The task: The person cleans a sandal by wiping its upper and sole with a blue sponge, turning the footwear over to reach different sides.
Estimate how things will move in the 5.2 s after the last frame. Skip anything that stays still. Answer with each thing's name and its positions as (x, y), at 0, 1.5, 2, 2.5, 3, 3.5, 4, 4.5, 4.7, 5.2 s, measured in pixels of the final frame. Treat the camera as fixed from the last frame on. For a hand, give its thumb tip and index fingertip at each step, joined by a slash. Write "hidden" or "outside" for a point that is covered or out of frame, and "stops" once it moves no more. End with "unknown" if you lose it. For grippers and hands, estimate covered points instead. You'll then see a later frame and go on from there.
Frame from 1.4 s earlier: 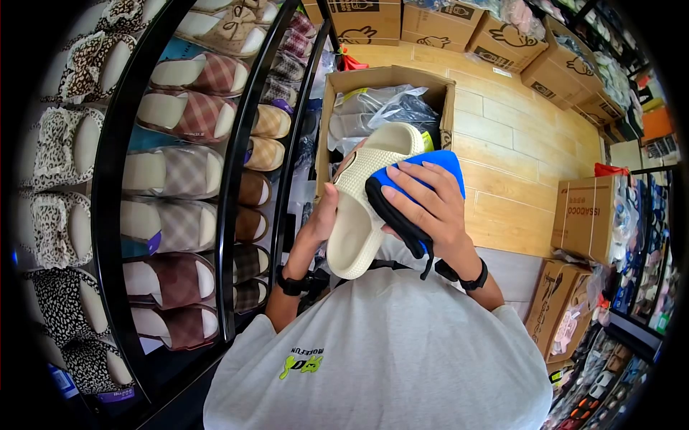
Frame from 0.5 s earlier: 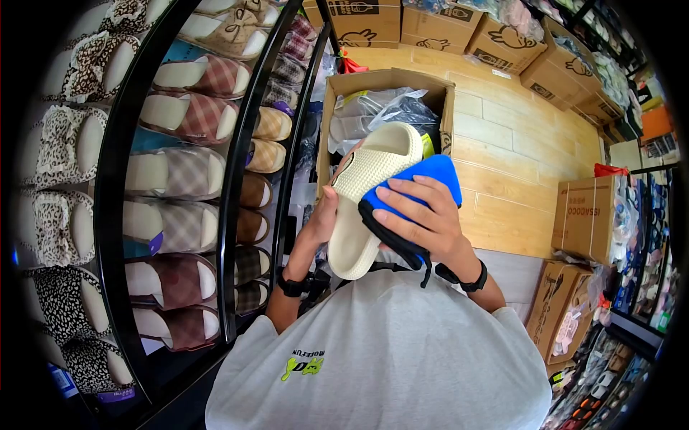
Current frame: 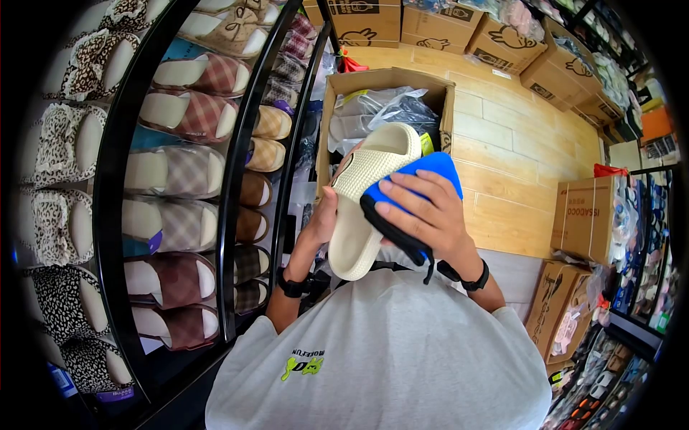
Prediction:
blue and black sponge: (413, 205) (410, 205) (417, 200) (414, 199) (416, 199) (416, 199) (421, 192) (413, 199) (418, 193) (415, 199)
left hand: (314, 182)/(356, 143) (319, 183)/(359, 147) (320, 179)/(363, 156) (318, 177)/(365, 162) (319, 179)/(365, 165) (322, 180)/(364, 165) (324, 180)/(362, 164) stops
right hand: (382, 231)/(378, 197) (379, 231)/(373, 200) (383, 220)/(382, 182) (386, 217)/(383, 179) (385, 219)/(385, 180) (388, 217)/(386, 180) (388, 210)/(391, 170) (383, 220)/(381, 183) (386, 213)/(386, 174) (383, 222)/(383, 187)

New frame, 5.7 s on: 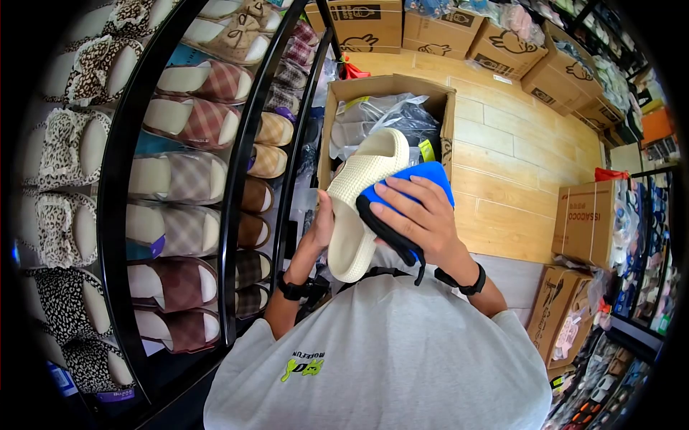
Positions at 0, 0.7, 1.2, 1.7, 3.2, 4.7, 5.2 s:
blue and black sponge: (407, 210) (401, 215) (408, 208) (417, 202) (409, 202) (416, 196) (414, 197)
left hand: (331, 185)/(358, 169) (332, 188)/(356, 171) (339, 188)/(361, 171) (337, 184)/(366, 169) (316, 182)/(368, 179) unknown
right hand: (377, 233)/(373, 200) (373, 238)/(368, 207) (377, 226)/(375, 192) (384, 222)/(385, 187) (380, 227)/(375, 191) (384, 215)/(382, 175) (384, 212)/(381, 179)

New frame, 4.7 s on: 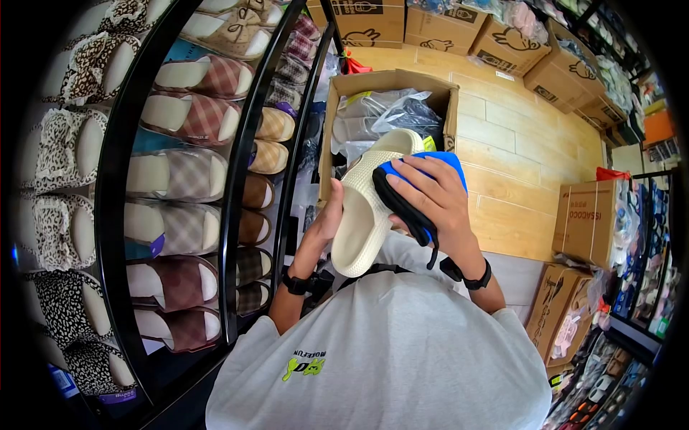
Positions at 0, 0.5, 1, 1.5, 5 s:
right hand: (388, 214)/(387, 174) (388, 211)/(386, 178) (392, 211)/(393, 172) (389, 213)/(391, 176) (380, 225)/(376, 189)

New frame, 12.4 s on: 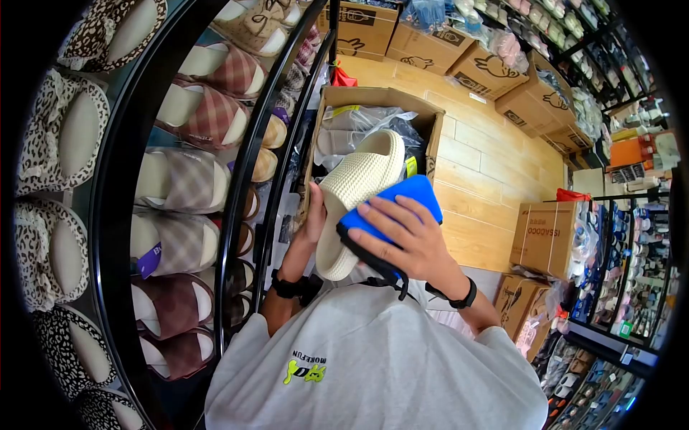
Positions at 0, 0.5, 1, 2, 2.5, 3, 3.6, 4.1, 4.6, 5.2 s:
cream slide sandal: hidden hidden (349, 209) (336, 219) (335, 217) (336, 214) (334, 212) (330, 213) (328, 210) (321, 207)
blue and black sponge: (391, 226) (391, 227) (379, 241) (376, 242) (365, 243) (370, 238) (366, 239) (363, 239) (356, 243) (354, 240)
right hand: (371, 245)/(351, 225) (361, 245)/(356, 211) (347, 265)/(339, 235) (345, 261)/(338, 230) (342, 263)/(325, 241) (342, 261)/(330, 235) (343, 263)/(328, 240) (338, 264)/(322, 241) (340, 265)/(314, 254) (337, 261)/(313, 246)

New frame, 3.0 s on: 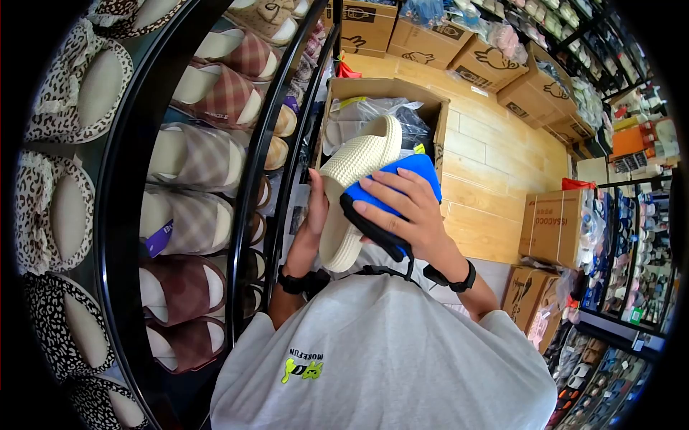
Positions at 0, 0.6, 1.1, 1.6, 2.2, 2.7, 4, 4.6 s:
cream slide sandal: (353, 190) (350, 189) (347, 190) (345, 188) (338, 184) (344, 186) (343, 200) (339, 202)
blue and black sponge: (392, 204) (388, 206) (385, 205) (378, 211) (376, 207) (377, 212) (390, 205) (379, 212)
left hand: (304, 163)/(365, 160) (303, 162)/(363, 162) (301, 159)/(358, 158) (290, 161)/(349, 152) (287, 154)/(348, 148) (292, 156)/(353, 151) (303, 159)/(358, 164) (299, 164)/(355, 167)
right hand: (363, 232)/(353, 201) (364, 234)/(350, 206) (360, 235)/(345, 207) (361, 236)/(336, 221) (359, 231)/(335, 212) (359, 236)/(336, 219) (363, 223)/(349, 194) (350, 237)/(335, 210)

